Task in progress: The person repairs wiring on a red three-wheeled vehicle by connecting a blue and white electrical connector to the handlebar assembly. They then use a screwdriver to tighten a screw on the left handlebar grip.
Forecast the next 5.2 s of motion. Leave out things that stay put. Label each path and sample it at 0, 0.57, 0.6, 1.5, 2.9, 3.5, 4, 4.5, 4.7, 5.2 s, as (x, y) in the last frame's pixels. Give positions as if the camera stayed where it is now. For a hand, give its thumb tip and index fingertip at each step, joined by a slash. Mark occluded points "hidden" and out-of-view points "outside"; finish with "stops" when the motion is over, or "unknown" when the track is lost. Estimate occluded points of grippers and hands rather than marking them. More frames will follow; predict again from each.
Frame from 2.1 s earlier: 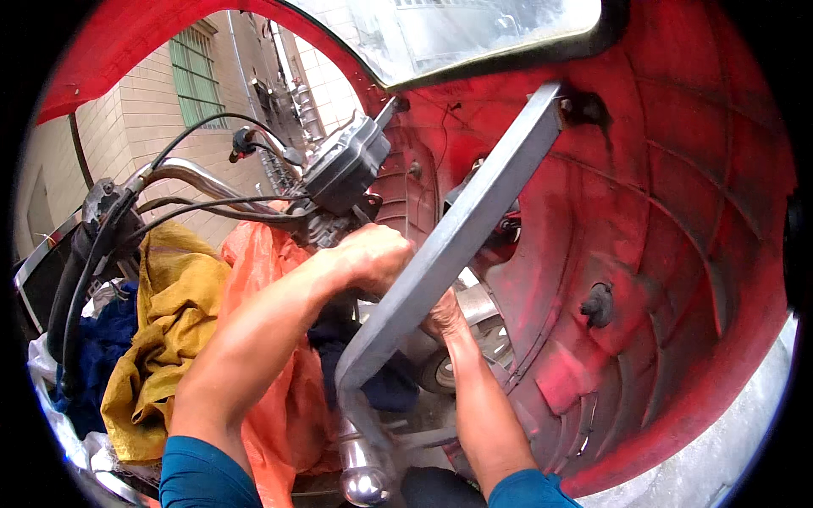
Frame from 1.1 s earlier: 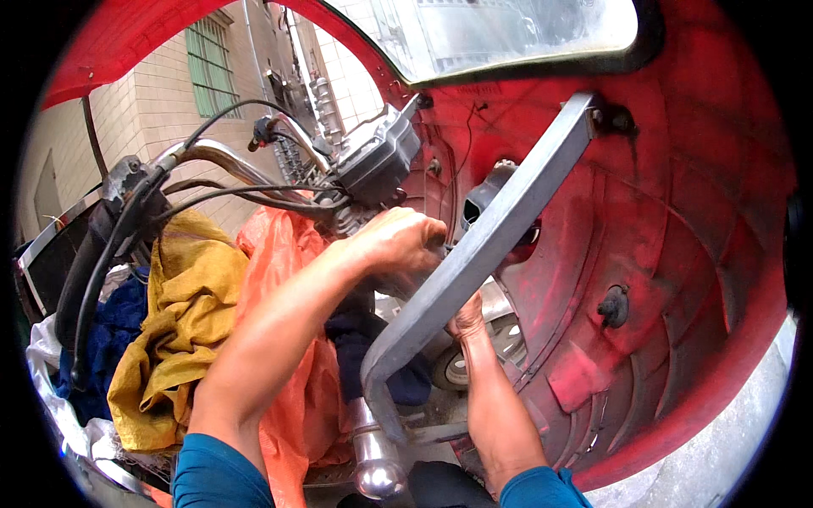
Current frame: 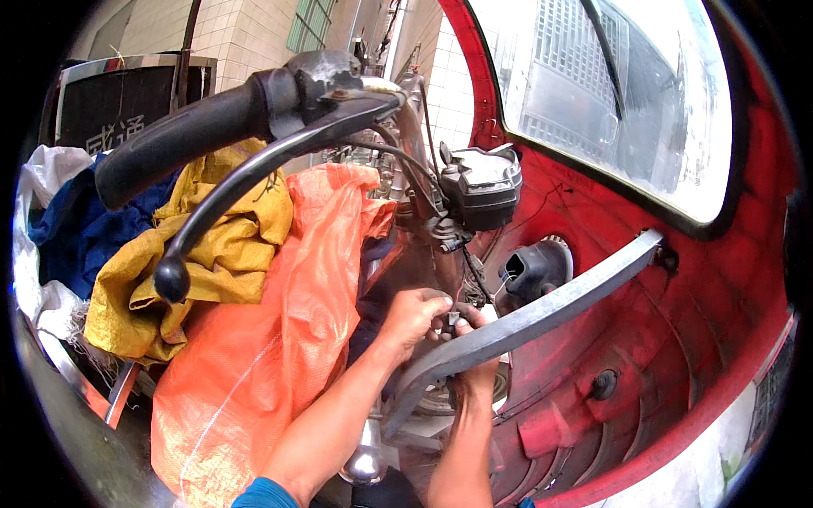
cable with blue and white connectors: hidden hidden hidden outside (354, 488) (368, 453) (428, 507) outside (512, 507) (431, 463)
black handlebar cable: (391, 142) hidden hidden hidden hidden (401, 158) stops
wire bundle with white plug: (452, 319) hidden hidden hidden hidden (475, 308) hidden hidden hidden (478, 310)
left hand: (450, 301)/(452, 302) (443, 301)/(445, 301) (434, 300)/(436, 298) outside (351, 503)/(361, 498) (364, 465)/(367, 462) outside/(437, 502) outside outside/(503, 507) (434, 474)/(438, 475)
right hand: (460, 321)/(460, 308) (494, 302)/(494, 296) (513, 295)/(508, 289) (522, 226)/(513, 227) (482, 309)/(476, 293) (484, 317)/(482, 309) (466, 358)/(460, 353) (473, 372)/(469, 368) (474, 367)/(470, 362) (483, 379)/(472, 372)

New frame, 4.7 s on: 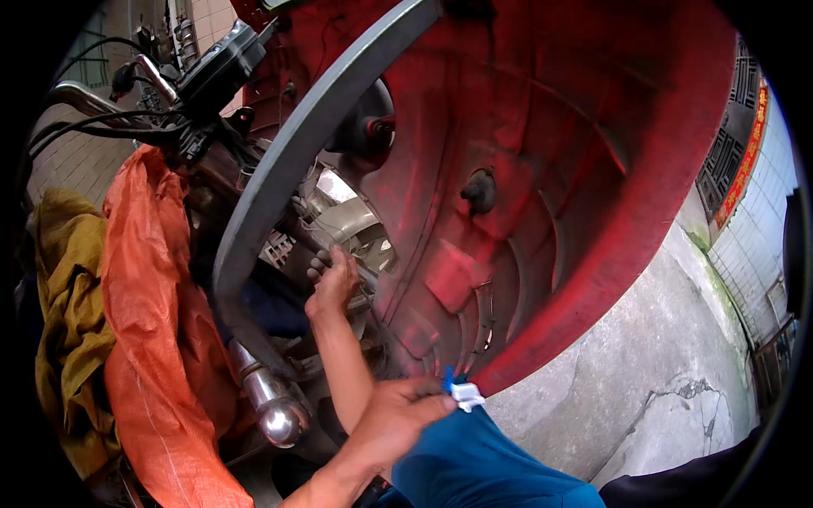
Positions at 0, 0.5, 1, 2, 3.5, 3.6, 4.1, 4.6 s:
cable with blue and white connectors: (460, 391) (325, 390) (287, 367) (209, 343) (222, 230) (224, 229) (219, 231) (218, 235)
wire bundle with white plug: hidden (267, 193) (267, 193) (276, 195) (247, 179) (249, 180) (244, 198) (244, 196)
left hand: (450, 398)/(450, 395) (335, 403)/(344, 399) (287, 380)/(296, 370) (210, 352)/(215, 351) (221, 240)/(224, 239) (224, 240)/(227, 241) (226, 235)/(217, 223) (225, 246)/(220, 235)
right hand: (339, 248)/(333, 246) (327, 262)/(315, 260) (311, 366)/(303, 353) (318, 222)/(314, 216) (264, 167)/(262, 173) (264, 168)/(262, 174) (238, 210)/(252, 189) (232, 207)/(250, 185)

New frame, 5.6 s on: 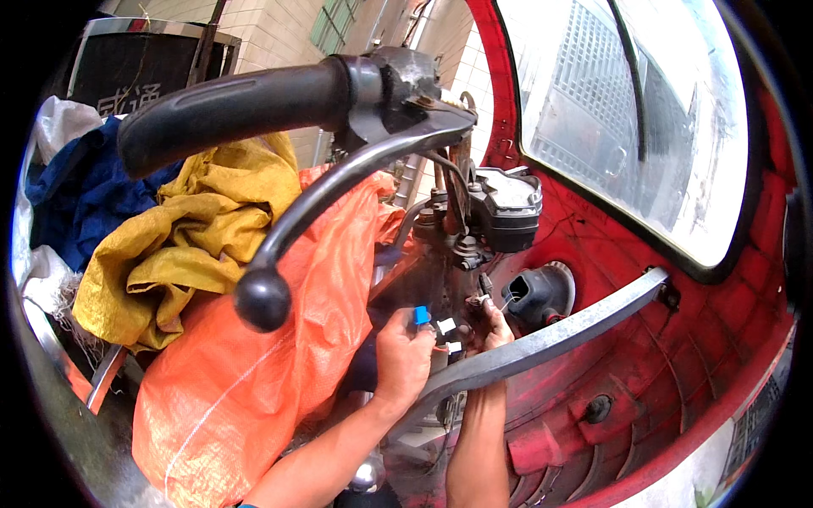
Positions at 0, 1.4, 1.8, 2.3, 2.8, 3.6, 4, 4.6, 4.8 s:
cable with blue and white connectors: (436, 325) (435, 324) (432, 323) (431, 322) (393, 406) (346, 504) outside hidden hidden
wire bundle with white plug: (480, 300) (476, 295) (475, 297) (497, 320) (481, 343) (473, 324) (469, 315) (473, 311) (479, 316)
left hand: (425, 333)/(429, 317) (423, 332)/(428, 317) (422, 330)/(426, 314) (412, 323)/(408, 316) (288, 362)/(290, 330) (196, 446)/(198, 401) outside outside outside
right hand: (492, 303)/(479, 298) (485, 302)/(485, 285) (471, 298)/(482, 287) (440, 336)/(455, 314) (477, 349)/(483, 339) (471, 324)/(482, 310) (487, 321)/(488, 317) (494, 312)/(490, 308) (504, 308)/(495, 308)

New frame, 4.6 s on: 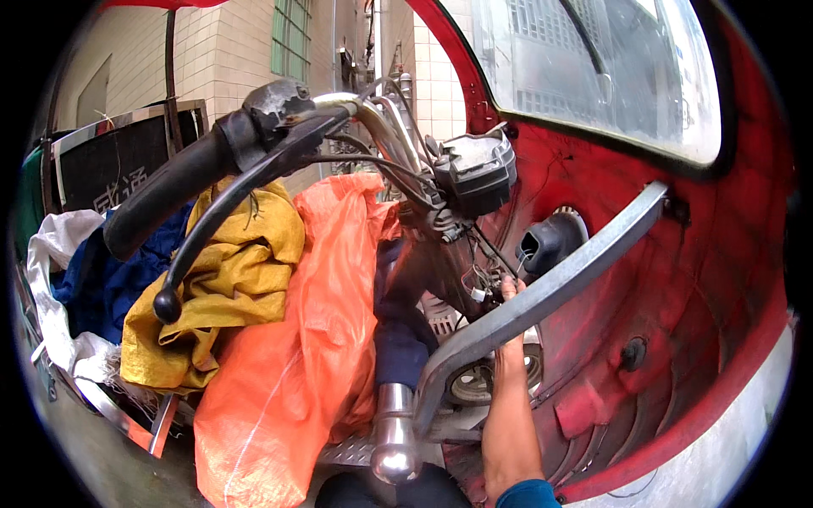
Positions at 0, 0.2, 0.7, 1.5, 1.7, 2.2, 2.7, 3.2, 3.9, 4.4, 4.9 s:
wire bundle with white plug: (493, 282) (504, 285) (505, 288) (489, 289) (489, 289) (508, 281) (493, 280) (483, 298) hidden hidden hidden
left hand: outside outside outside outside outside (324, 480)/(323, 464) (445, 312)/(449, 307) (475, 303)/(470, 285) (478, 290)/(499, 285) (493, 297)/(490, 291) (474, 296)/(477, 287)
right hand: (512, 278)/(510, 275) (526, 271)/(518, 273) (510, 278)/(511, 280) (583, 314)/(533, 283) (574, 312)/(521, 286) (491, 289)/(499, 272) (498, 283)/(488, 290) (488, 288)/(495, 279) (485, 298)/(489, 284) (487, 296)/(483, 285) (484, 298)/(478, 288)

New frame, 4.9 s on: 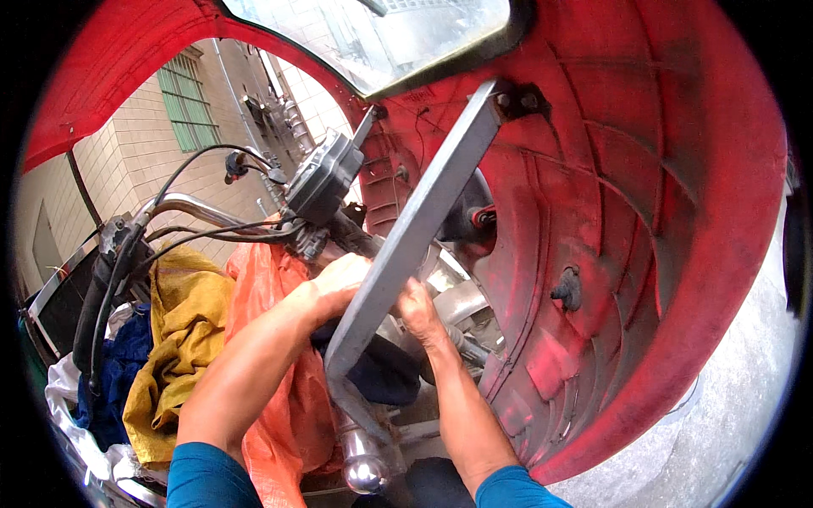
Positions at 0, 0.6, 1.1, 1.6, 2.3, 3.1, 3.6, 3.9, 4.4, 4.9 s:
black handlebar cable: (203, 232) (203, 232) (203, 232) (203, 232) (203, 232) (198, 231) (196, 229) (195, 230) (196, 230) (183, 231)
left hand: (380, 292)/(378, 282) (381, 297)/(380, 278) (385, 294)/(381, 284) (364, 289)/(371, 275) (361, 299)/(371, 281) (377, 299)/(378, 283) (383, 294)/(388, 282) (381, 300)/(389, 281) (385, 295)/(388, 278) (341, 285)/(344, 269)
right hand: (393, 288)/(385, 281) (391, 287)/(382, 282) (390, 288)/(383, 281) (403, 288)/(394, 282) (382, 297)/(382, 282) (388, 289)/(385, 278) (399, 286)/(388, 278) (400, 289)/(390, 285) (397, 292)/(394, 287) (410, 290)/(404, 284)

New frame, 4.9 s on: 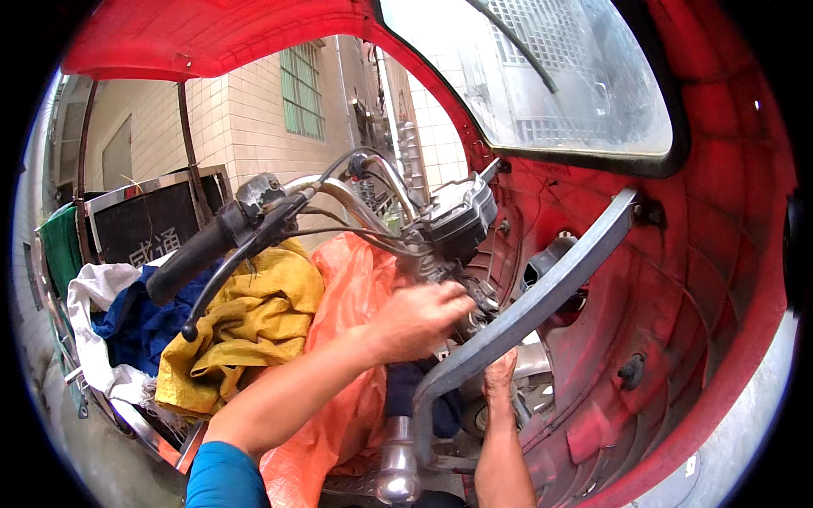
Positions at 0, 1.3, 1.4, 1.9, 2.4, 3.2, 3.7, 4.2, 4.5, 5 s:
black handlebar cable: (337, 220) (280, 281) (306, 281) (316, 285) (327, 282) (332, 302) (329, 300) (340, 289) (333, 283) (337, 294)
left hand: (448, 316)/(456, 303) (350, 349)/(357, 328) (374, 327)/(379, 295) (393, 233)/(405, 239) (396, 228)/(406, 240) (422, 274)/(418, 258) (423, 267)/(430, 269) (405, 245)/(413, 247) (408, 242)/(420, 246) (446, 266)/(447, 272)
right hand: (489, 336)/(484, 329) (477, 330)/(488, 325) (485, 314)/(496, 309) (455, 259)/(447, 250) (451, 241)/(433, 242) (456, 248)/(449, 244) (457, 254)/(451, 245) (458, 235)/(451, 229) (455, 238)/(448, 233) (456, 242)/(447, 238)

